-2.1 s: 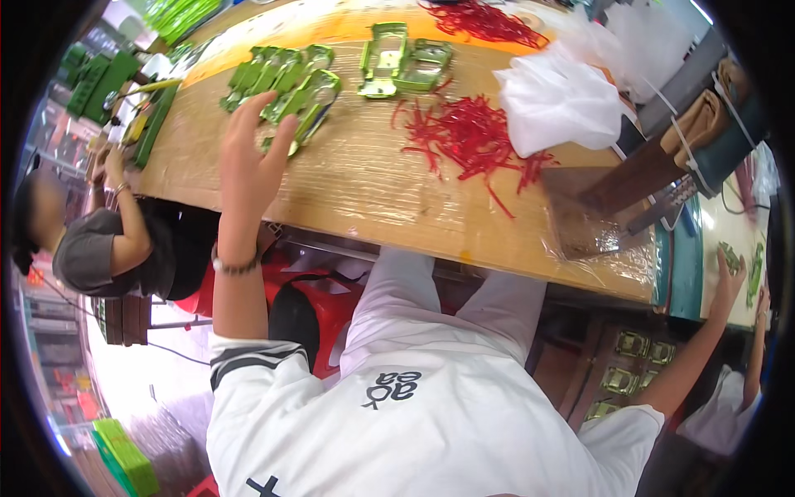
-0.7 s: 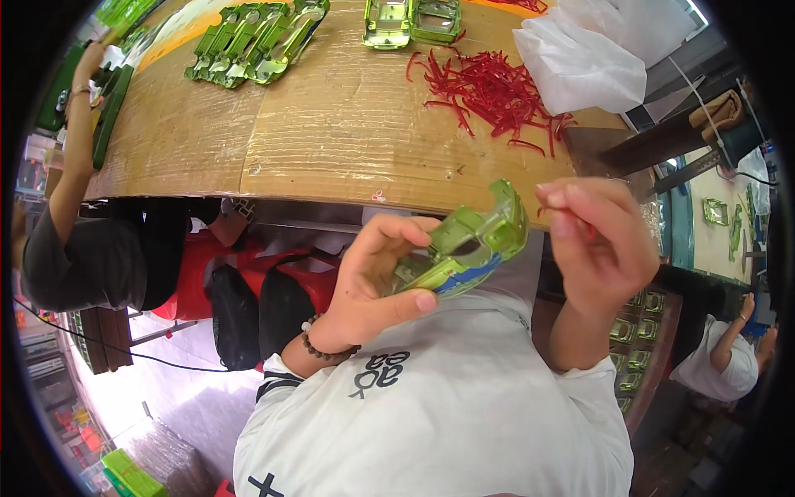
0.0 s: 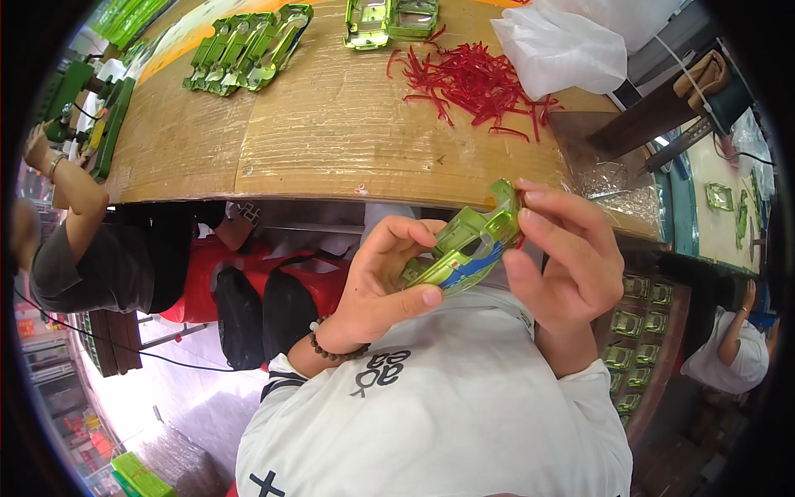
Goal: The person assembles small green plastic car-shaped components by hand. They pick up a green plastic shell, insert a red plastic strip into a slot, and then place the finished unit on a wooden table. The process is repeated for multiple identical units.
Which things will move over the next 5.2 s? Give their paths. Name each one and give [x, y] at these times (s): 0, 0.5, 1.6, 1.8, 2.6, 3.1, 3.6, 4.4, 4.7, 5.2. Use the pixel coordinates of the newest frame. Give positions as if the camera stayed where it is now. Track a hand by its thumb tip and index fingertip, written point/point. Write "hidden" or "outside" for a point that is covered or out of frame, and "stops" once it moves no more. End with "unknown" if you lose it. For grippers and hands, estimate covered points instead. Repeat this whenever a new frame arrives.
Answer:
green toy car shell: [462, 246] [479, 324] [477, 287] [476, 293] [489, 307] [486, 262] [486, 260] [487, 258] [485, 262] [489, 245]
red plastic strip: [520, 230] [558, 316] [548, 271] [545, 285] [587, 320] [561, 258] [556, 253] [547, 252] [539, 260] [540, 222]
left hand: [441, 296]/[431, 237] [429, 272]/[489, 297] [428, 234]/[501, 277] [434, 244]/[498, 250] [447, 293]/[493, 247] [459, 320]/[437, 203] [461, 324]/[431, 199] [460, 321]/[423, 201] [457, 318]/[417, 195] [464, 299]/[430, 187]
right hand: [505, 246]/[526, 213] [548, 366]/[570, 317] [542, 312]/[550, 275] [536, 329]/[545, 285] [566, 353]/[585, 290] [530, 308]/[563, 255] [531, 304]/[554, 250] [521, 294]/[550, 246] [508, 291]/[539, 258] [486, 279]/[544, 236]

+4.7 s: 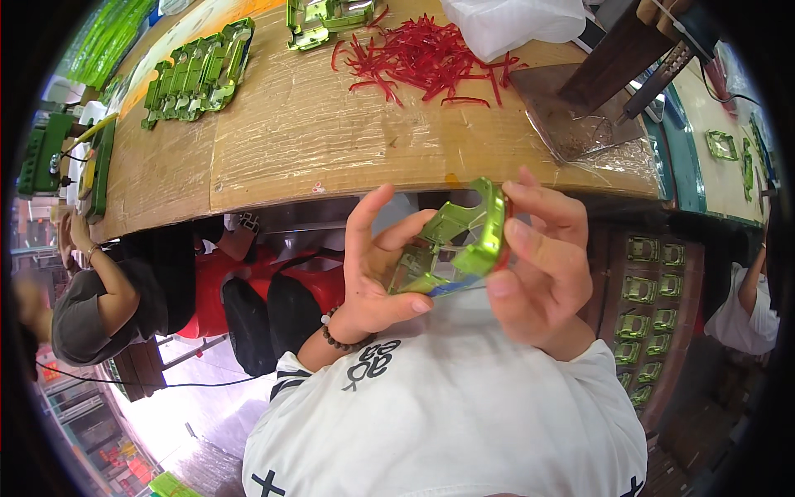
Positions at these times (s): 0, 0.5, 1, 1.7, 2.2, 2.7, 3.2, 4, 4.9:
green toy car shell: [452, 244] [454, 225] [449, 219] [452, 239] [453, 245] [444, 232] [442, 227] [451, 318] [454, 306]
red plastic strip: [506, 236] [502, 193] [491, 190] [502, 226] [507, 228] [494, 208] [489, 201] [512, 322] [518, 304]
left hand: [430, 306]/[379, 183] [430, 287]/[392, 173] [438, 287]/[384, 183] [435, 310]/[376, 188] [439, 316]/[372, 190] [432, 298]/[374, 186] [437, 291]/[371, 184] [403, 269]/[493, 271] [410, 257]/[495, 260]
right hand: [478, 274]/[501, 234] [454, 263]/[502, 209] [447, 262]/[490, 206] [468, 273]/[510, 225] [460, 295]/[513, 245] [443, 267]/[492, 217] [463, 267]/[496, 203] [506, 375]/[515, 317] [492, 337]/[508, 287]

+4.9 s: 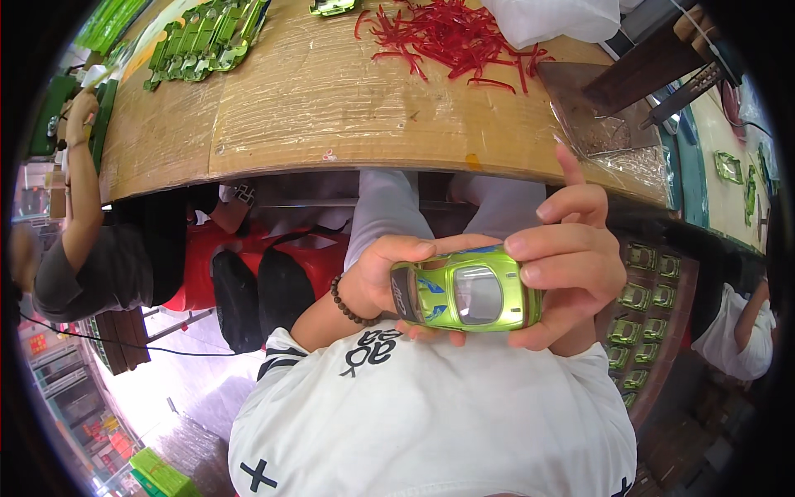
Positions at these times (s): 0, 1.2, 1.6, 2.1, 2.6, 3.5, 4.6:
green toy car shell: [465, 292] [634, 226] [648, 201] [665, 193] [667, 196] [660, 211] [662, 223]
left hand: [420, 236]/[505, 248] [572, 175]/[564, 110] [559, 136]/[586, 92] [571, 166]/[598, 108] [569, 180]/[611, 119] [577, 190]/[609, 107] unknown
right hand: [503, 327]/[527, 275] [650, 191]/[607, 150] [655, 163]/[597, 125] [669, 169]/[596, 133] [663, 168]/[602, 132] [674, 176]/[632, 132] [683, 175]/[639, 135]

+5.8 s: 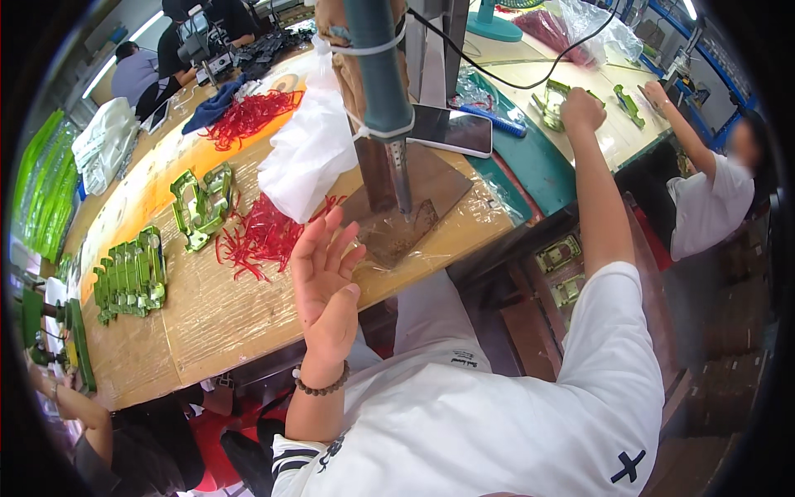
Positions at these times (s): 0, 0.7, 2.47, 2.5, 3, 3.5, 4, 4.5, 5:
green toy car shell: [559, 103] [580, 105] hidden hidden hidden hidden hidden hidden hidden
green toy car shell: hidden hidden [160, 391] [174, 387] [344, 356] [328, 362] [348, 411] [358, 411] [357, 411]
red plastic strip: hidden hidden hidden hidden [357, 341] [341, 349] [366, 391] [394, 386] [394, 387]
left hand: [353, 289]/[318, 216] [234, 321]/[223, 293] [185, 407]/[162, 385] [202, 412]/[171, 385] [353, 409]/[349, 378] [350, 405]/[346, 373] [316, 395]/[374, 383] [324, 388]/[386, 379] [328, 384]/[391, 384]
right hand: [567, 102]/[572, 98] [621, 176]/[619, 162] [291, 256]/[279, 244] [294, 256]/[280, 243] [355, 334]/[335, 325] [355, 352]/[331, 339] [391, 418]/[362, 386] [396, 419]/[370, 392] [396, 421]/[373, 393]

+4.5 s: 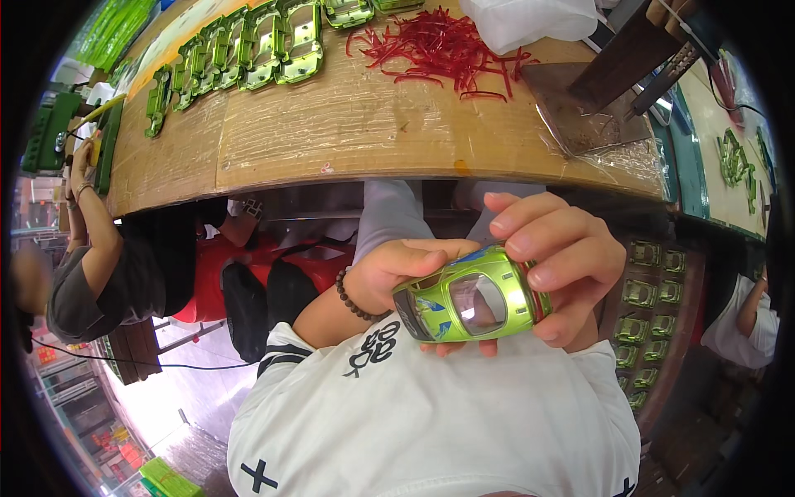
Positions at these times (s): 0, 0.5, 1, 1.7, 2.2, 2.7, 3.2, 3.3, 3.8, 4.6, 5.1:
green toy car shell: [470, 298] [456, 278] [463, 270] [522, 200] [569, 250] [615, 225] [658, 161] [666, 148] [670, 131] [678, 140] [684, 138]
red plastic strip: [535, 286] [535, 287] [532, 287] hidden hidden hidden [572, 122] [580, 121] hidden hidden hidden
left hand: [429, 250]/[503, 273] [438, 247]/[503, 281] [438, 247]/[501, 280] [488, 268]/[491, 210] [541, 309]/[606, 353] outside [560, 137]/[558, 65] [546, 142]/[556, 68] [535, 172]/[575, 97] [550, 186]/[576, 98] [551, 192]/[583, 100]
right hand: [525, 328]/[532, 279] [525, 332]/[533, 283] [517, 322]/[528, 278] [489, 276]/[543, 192] [639, 244]/[627, 189] [652, 210]/[623, 178] [639, 154]/[603, 121] [639, 154]/[599, 119] [649, 162]/[606, 129] [664, 164]/[626, 131] [675, 162]/[635, 124]

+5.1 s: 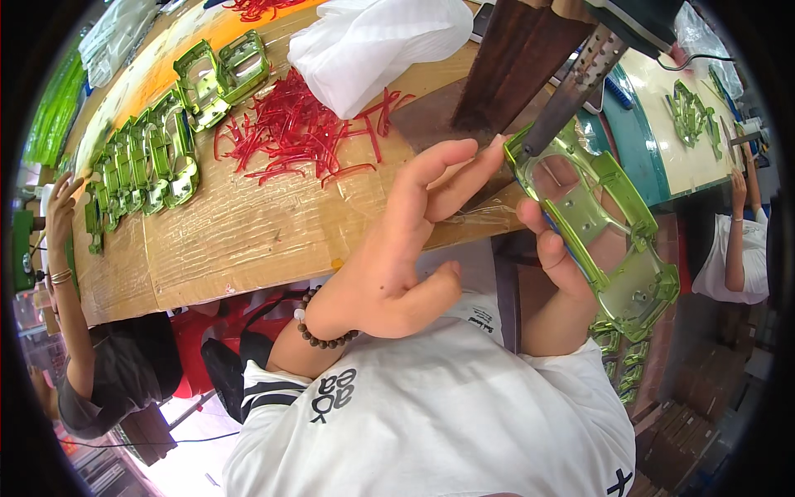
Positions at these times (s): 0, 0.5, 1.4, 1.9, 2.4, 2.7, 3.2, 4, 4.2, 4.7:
green toy car shell: [591, 227] [601, 224] [684, 113] [720, 169] hidden hidden hidden hidden hidden hidden
green toy car shell: [94, 219] [94, 219] [93, 198] [95, 232] [290, 319] [339, 326] [342, 319] [377, 377] [370, 370] [361, 349]
red plastic strip: hidden hidden hidden hidden [319, 197] [350, 306] [357, 306] [417, 384] [419, 351] [407, 316]
left hand: [442, 267]/[464, 143] [452, 260]/[478, 140] [99, 194]/[83, 195] [100, 243]/[103, 257] [269, 377]/[266, 355] [328, 367]/[334, 355] [344, 365]/[344, 341] [315, 353]/[399, 364] [310, 344]/[395, 352] [313, 307]/[383, 351]
right hand: [612, 171]/[547, 145] [611, 176]/[554, 148] [704, 118]/[703, 101] [406, 225]/[382, 206] [364, 214]/[327, 194] [363, 307]/[334, 307] [362, 334]/[356, 313] [427, 421]/[412, 402] [417, 405]/[407, 387] [393, 378]/[389, 373]

